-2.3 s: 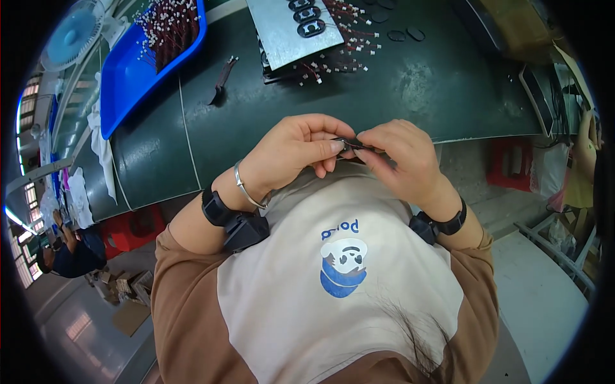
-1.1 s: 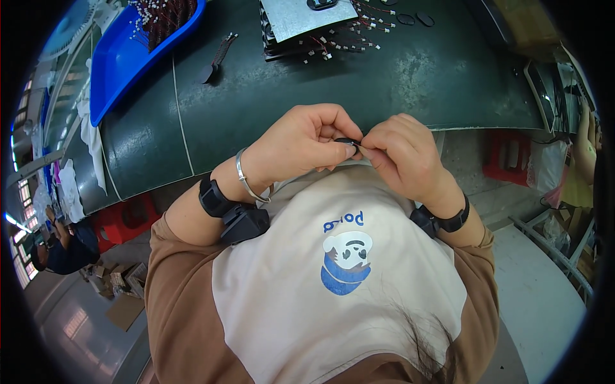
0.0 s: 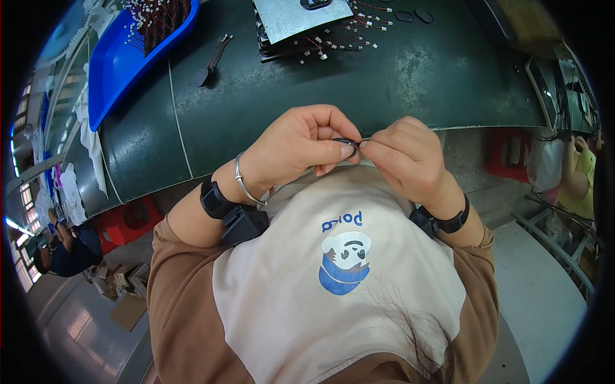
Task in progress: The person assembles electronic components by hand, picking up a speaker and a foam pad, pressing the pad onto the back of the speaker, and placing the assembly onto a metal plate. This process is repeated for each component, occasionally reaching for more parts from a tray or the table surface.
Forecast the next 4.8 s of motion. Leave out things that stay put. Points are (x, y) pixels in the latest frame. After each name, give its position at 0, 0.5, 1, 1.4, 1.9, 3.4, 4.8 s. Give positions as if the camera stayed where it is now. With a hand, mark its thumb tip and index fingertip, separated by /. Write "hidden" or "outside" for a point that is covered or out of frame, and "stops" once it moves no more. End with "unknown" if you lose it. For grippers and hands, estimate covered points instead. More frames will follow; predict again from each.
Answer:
oval speaker with red wire: (347, 146) (347, 146) (358, 145) (350, 138) (339, 128) (337, 125) (350, 100)
black oval foam pad: (423, 15) (423, 15) (423, 15) (423, 15) (429, 16) (437, 44) (370, 101)
left hand: (349, 149)/(355, 139) (352, 144)/(357, 137) (356, 144)/(364, 112) (343, 133)/(359, 130) (329, 129)/(353, 120) (328, 122)/(349, 114) (335, 95)/(358, 88)
right hand: (373, 156)/(371, 148) (375, 162)/(371, 150) (366, 155)/(370, 134) (370, 136)/(374, 110) (432, 28)/(424, 6) (430, 50)/(446, 48) (371, 123)/(373, 81)

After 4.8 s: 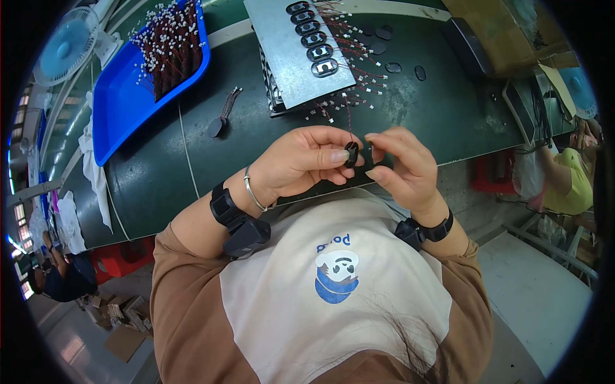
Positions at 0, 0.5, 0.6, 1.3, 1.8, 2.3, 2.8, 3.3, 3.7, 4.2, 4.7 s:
oval speaker with red wire: (351, 155) (350, 158) (349, 158) (348, 160) (346, 154) (357, 173) (377, 180) (363, 186) (339, 182) (332, 184) (282, 192)
black oval foam pad: (368, 156) (355, 157) (354, 158) (352, 159) (346, 152) (354, 172) (374, 177) (362, 183) (339, 181) (332, 183) (286, 190)
left hand: (338, 152)/(357, 142) (340, 151)/(355, 148) (342, 153)/(354, 149) (344, 153)/(352, 151) (344, 161)/(352, 151) (343, 177)/(338, 168) (361, 182)/(360, 168) (352, 187)/(349, 179) (328, 187)/(328, 179) (321, 184)/(324, 175) (292, 192)/(290, 188)
right hand: (368, 173)/(370, 138) (359, 171)/(360, 141) (358, 171)/(359, 142) (356, 173)/(358, 145) (350, 165)/(355, 141) (355, 182)/(361, 161) (376, 174)/(380, 169) (366, 182)/(371, 175) (340, 186)/(342, 172) (335, 187)/(335, 172) (302, 190)/(306, 181)

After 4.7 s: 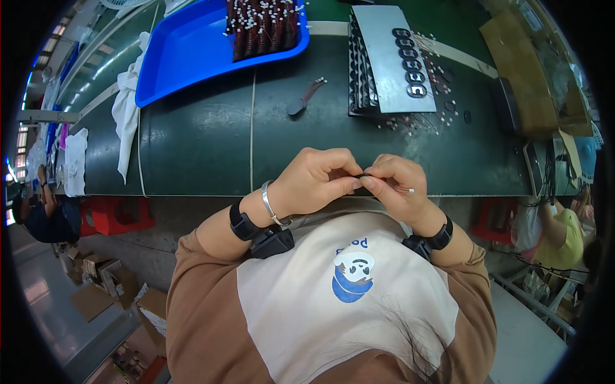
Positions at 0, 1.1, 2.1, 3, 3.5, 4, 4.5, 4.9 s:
oval speaker with red wire: (362, 178) hidden hidden (293, 103) stops
oval speaker with red wire: (401, 34) (401, 34) hidden (421, 194) stops
black oval foam pad: (362, 178) hidden hidden (292, 102) stops
left hand: (357, 183)/(355, 180) (378, 40)/(378, 22) (393, 24)/(398, 20) unknown
right hand: (365, 184)/(370, 177) (425, 166)/(425, 159) (427, 167)/(427, 160) (417, 200)/(423, 192) stops

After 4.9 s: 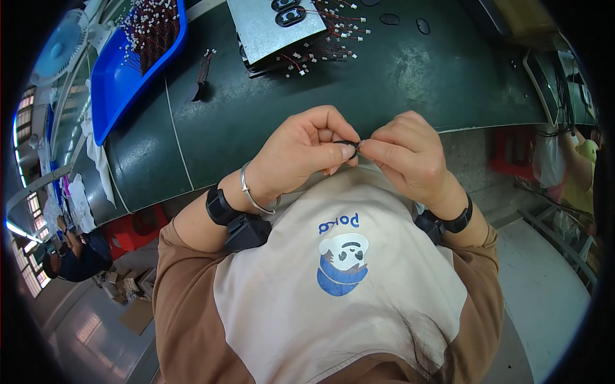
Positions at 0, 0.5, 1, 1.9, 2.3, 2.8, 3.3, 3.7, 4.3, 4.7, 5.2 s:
oval speaker with red wire: (347, 148) (342, 146) (343, 153) (311, 136) (317, 137) (314, 147) (330, 130) (343, 154) (337, 129) (348, 126) (349, 129)
black oval foam pad: (423, 26) (423, 26) (423, 26) hidden hidden (431, 45) (366, 115) (355, 129) (368, 129) (353, 126) (352, 129)
left hand: (350, 149)/(354, 138) (346, 148)/(351, 121) (336, 141)/(348, 131) (300, 136)/(326, 135) (303, 140)/(327, 136) (298, 149)/(323, 141) (323, 133)/(348, 121) (337, 159)/(359, 141) (325, 129)/(347, 120) (333, 122)/(351, 118) (335, 122)/(351, 123)
right hand: (373, 155)/(369, 147) (367, 157)/(367, 139) (356, 163)/(355, 141) (429, 37)/(421, 23) (436, 52)/(428, 37) (427, 53)/(437, 37) (381, 127)/(377, 97) (364, 147)/(360, 116) (368, 155)/(369, 113) (358, 149)/(357, 108) (356, 145)/(354, 112)

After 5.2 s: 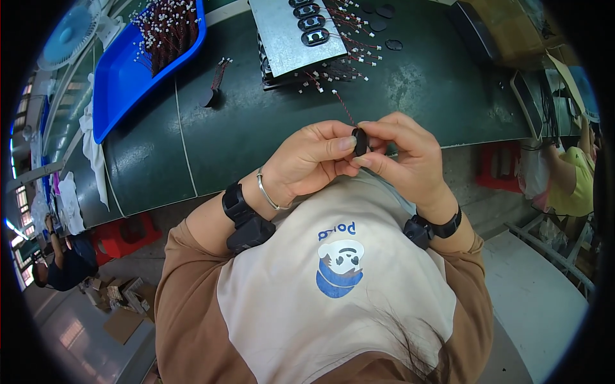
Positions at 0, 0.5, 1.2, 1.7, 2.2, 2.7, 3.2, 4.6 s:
oval speaker with red wire: (358, 142) (357, 144) (348, 137) (351, 136) (214, 101) stops
oval speaker with red wire: outside outside outside outside outside outside outside (352, 160)
black oval foam pad: (360, 142) (359, 144) (348, 138) (351, 136) (214, 101) (209, 98) stops
left hand: (345, 136)/(358, 137) (348, 138)/(361, 139) (342, 146)/(344, 133) (344, 148)/(341, 135) (213, 107)/(212, 100) (203, 80)/(202, 77) outside (346, 153)/(351, 149)
right hand: (362, 157)/(363, 128) (360, 160)/(363, 128) (355, 153)/(357, 127) (355, 143)/(362, 135) (391, 112)/(390, 100) (410, 101)/(409, 98) (408, 100)/(408, 97) (368, 163)/(369, 156)

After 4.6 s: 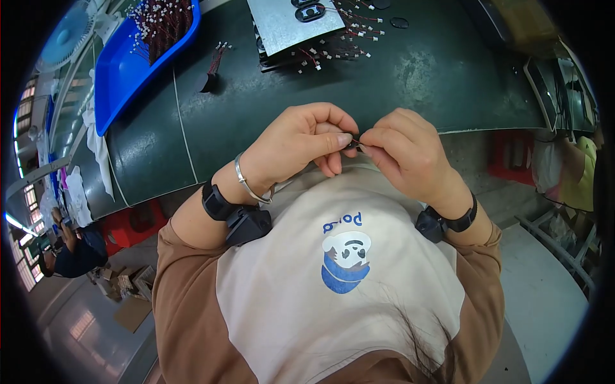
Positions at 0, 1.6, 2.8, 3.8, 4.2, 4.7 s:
oval speaker with red wire: (352, 143) (353, 147) (335, 159) (325, 158) (332, 149) (342, 141)
black oval foam pad: (399, 22) (399, 22) (398, 24) (395, 29) (394, 32) (361, 123)
left hand: (347, 136)/(354, 132) (352, 147)/(358, 137) (320, 160)/(343, 151) (315, 163)/(337, 156) (318, 153)/(340, 144) (330, 149)/(356, 125)
right hand: (372, 147)/(373, 139) (373, 162)/(372, 146) (406, 32)/(395, 17) (405, 39)/(407, 21) (394, 45)/(397, 27) (366, 143)/(364, 110)

